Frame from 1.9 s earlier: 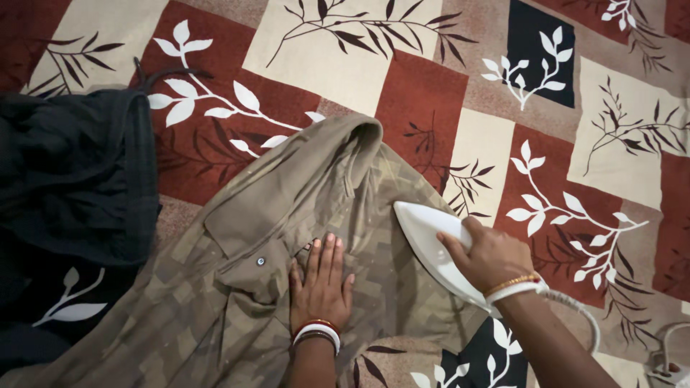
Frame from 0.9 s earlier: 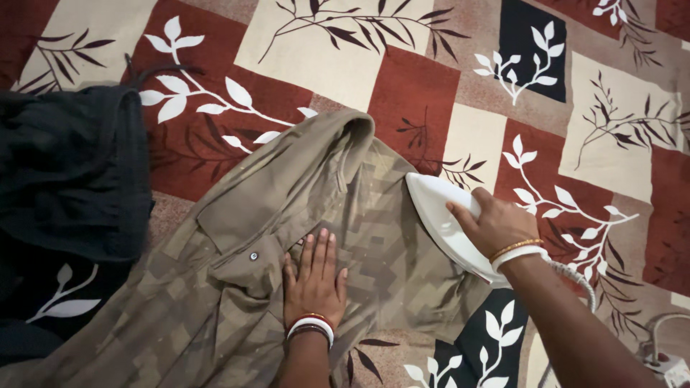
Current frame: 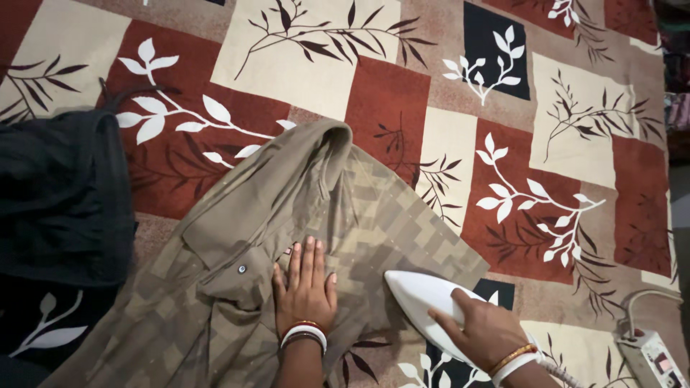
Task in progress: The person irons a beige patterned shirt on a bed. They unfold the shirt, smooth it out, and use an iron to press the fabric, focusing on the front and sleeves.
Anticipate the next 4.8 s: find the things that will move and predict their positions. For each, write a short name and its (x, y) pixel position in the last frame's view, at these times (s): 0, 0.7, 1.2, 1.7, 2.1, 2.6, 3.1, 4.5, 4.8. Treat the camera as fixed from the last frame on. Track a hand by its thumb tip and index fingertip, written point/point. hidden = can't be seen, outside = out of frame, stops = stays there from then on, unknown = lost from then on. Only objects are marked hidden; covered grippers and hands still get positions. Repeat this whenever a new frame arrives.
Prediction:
white electric iron: (437, 309) (450, 329) (472, 308) (463, 306) (460, 267) (458, 271) (444, 268) (408, 213) (408, 207)
beige patterned shirt: (270, 278) (270, 278) (270, 278) (270, 278) (294, 246) (293, 251) (291, 256) (285, 263) (285, 264)
left hand: (331, 275)/(317, 242) (375, 334)/(369, 278) (378, 323)/(369, 276) (399, 194)/(400, 173) (401, 171)/(390, 170) (401, 171)/(390, 167) (403, 173)/(391, 170) (399, 170)/(388, 167) (398, 167)/(391, 161)
right hand: (433, 311)/(453, 297) (451, 309)/(470, 313) (485, 277)/(500, 290) (474, 294)/(490, 310) (487, 287)/(491, 297) (477, 290)/(484, 299) (459, 290)/(474, 297) (431, 233)/(443, 228) (427, 224)/(440, 226)

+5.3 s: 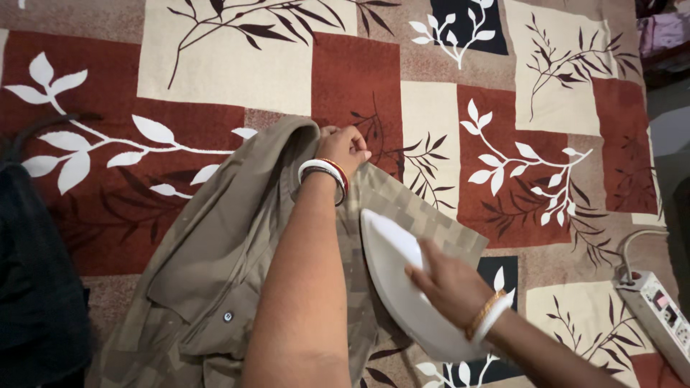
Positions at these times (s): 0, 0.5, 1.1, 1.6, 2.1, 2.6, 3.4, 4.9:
white electric iron: (417, 283) (417, 349) (492, 299) (574, 260) (628, 239) (604, 237) stops
beige patterned shirt: (261, 287) (254, 279) (266, 282) (266, 282) (266, 282) (266, 282) (316, 255) (286, 258)
left hand: (367, 156)/(359, 150) (366, 156)/(359, 151) (403, 254)/(384, 216) (407, 257)/(388, 217) (405, 258)/(389, 218) (365, 226)/(353, 200) (241, 135)/(237, 131) unknown
right hand: (410, 269)/(418, 244) (423, 369)/(426, 332) (491, 268)/(499, 261) (572, 246)/(588, 236) (605, 262)/(630, 248) (587, 289)/(601, 285) (479, 239)/(486, 235) outside

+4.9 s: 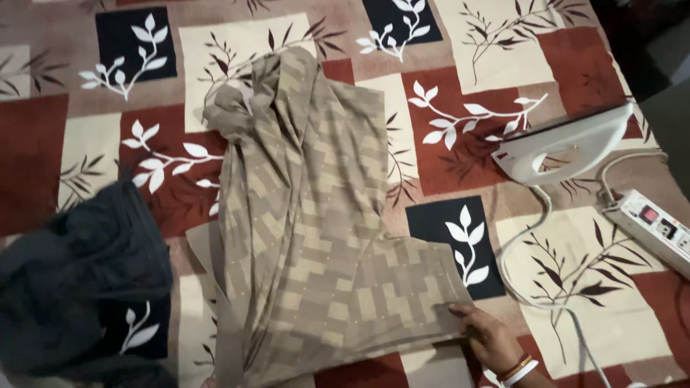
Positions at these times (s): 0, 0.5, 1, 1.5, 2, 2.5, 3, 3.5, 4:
right hand: (476, 338)/(466, 330) (463, 317)/(455, 309) (467, 354)/(459, 351) (467, 278)/(459, 260) (458, 268)/(454, 260) (455, 260)/(451, 259) (445, 267)/(451, 263) (447, 262)/(453, 260) (438, 271)/(428, 255)

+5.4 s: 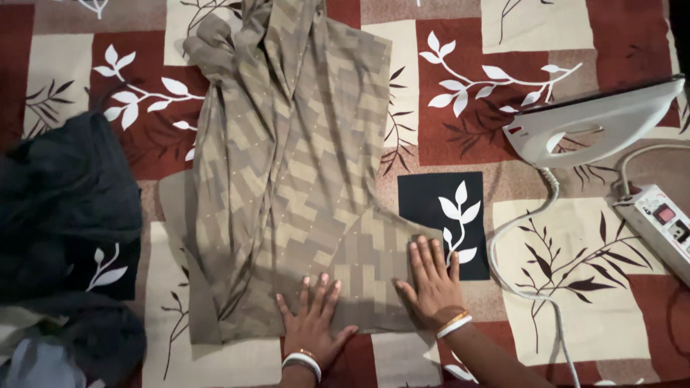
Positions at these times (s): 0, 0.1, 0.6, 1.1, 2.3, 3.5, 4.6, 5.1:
white electric iron: (593, 123) (593, 123) (593, 123) (593, 123) (377, 323) (356, 297) (376, 251) (403, 253)
beige patterned shirt: (296, 189) (296, 189) (296, 189) (296, 189) (291, 176) (283, 172) (287, 176) (287, 176)
left hand: (355, 328)/(337, 279) (355, 327)/(336, 278) (362, 334)/(345, 280) (409, 358)/(403, 314) (309, 305)/(313, 310) (307, 310)/(312, 317) (348, 342)/(360, 310) (348, 346)/(360, 312)
right hand: (397, 285)/(411, 246) (393, 301)/(398, 261) (413, 353)/(398, 317) (549, 189)/(579, 173) (370, 328)/(377, 301) (352, 301)/(361, 273) (370, 234)/(391, 214) (399, 230)/(427, 225)

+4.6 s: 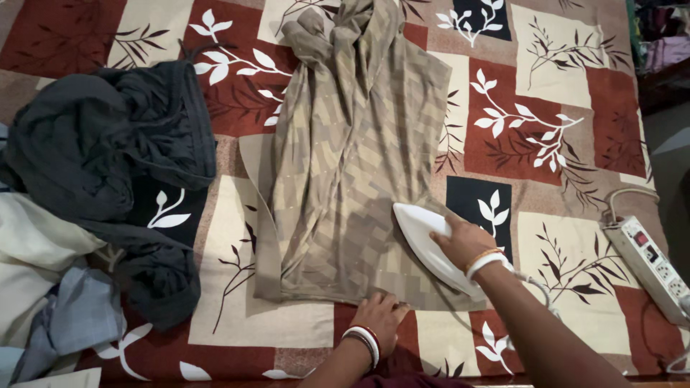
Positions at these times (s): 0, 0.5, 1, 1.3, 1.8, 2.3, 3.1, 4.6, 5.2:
white electric iron: (439, 248) (460, 254) (474, 265) (486, 293) (484, 269) (473, 256) (486, 275) (426, 341) (374, 315)
left hand: (394, 336)/(405, 307) (393, 340)/(404, 309) (395, 340)/(406, 310) (397, 331)/(403, 308) (422, 253)/(435, 216) (416, 259)/(428, 209) (387, 330)/(386, 284) (259, 263)/(243, 257) (269, 230)/(257, 230)
right hand: (432, 234)/(447, 222) (456, 235)/(475, 236) (471, 240)/(491, 241) (479, 266)/(496, 270) (479, 254)/(496, 261) (466, 243)/(483, 248) (463, 256)/(476, 247) (409, 318)/(422, 298) (372, 294)/(392, 291)

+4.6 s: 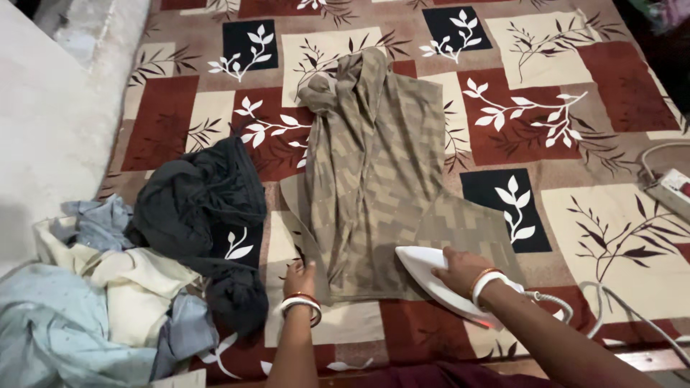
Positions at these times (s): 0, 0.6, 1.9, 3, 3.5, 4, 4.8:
white electric iron: (444, 280) (410, 278) (377, 266) (375, 281) (369, 280) (381, 266) (396, 278)
beige patterned shirt: (377, 189) (370, 186) (367, 187) (365, 187) (359, 186) (366, 184) (359, 179)
left hand: (313, 262)/(301, 262) (315, 233)/(308, 238) (328, 307)/(323, 305) (322, 305)/(322, 300) (326, 304)/(314, 301) (305, 252)/(284, 259) (333, 256)/(320, 239)
right hand: (435, 274)/(447, 260) (402, 263)/(421, 260) (361, 261)/(378, 253) (360, 282)/(375, 271) (354, 284)/(368, 270) (366, 272)/(380, 261) (383, 284)/(397, 273)

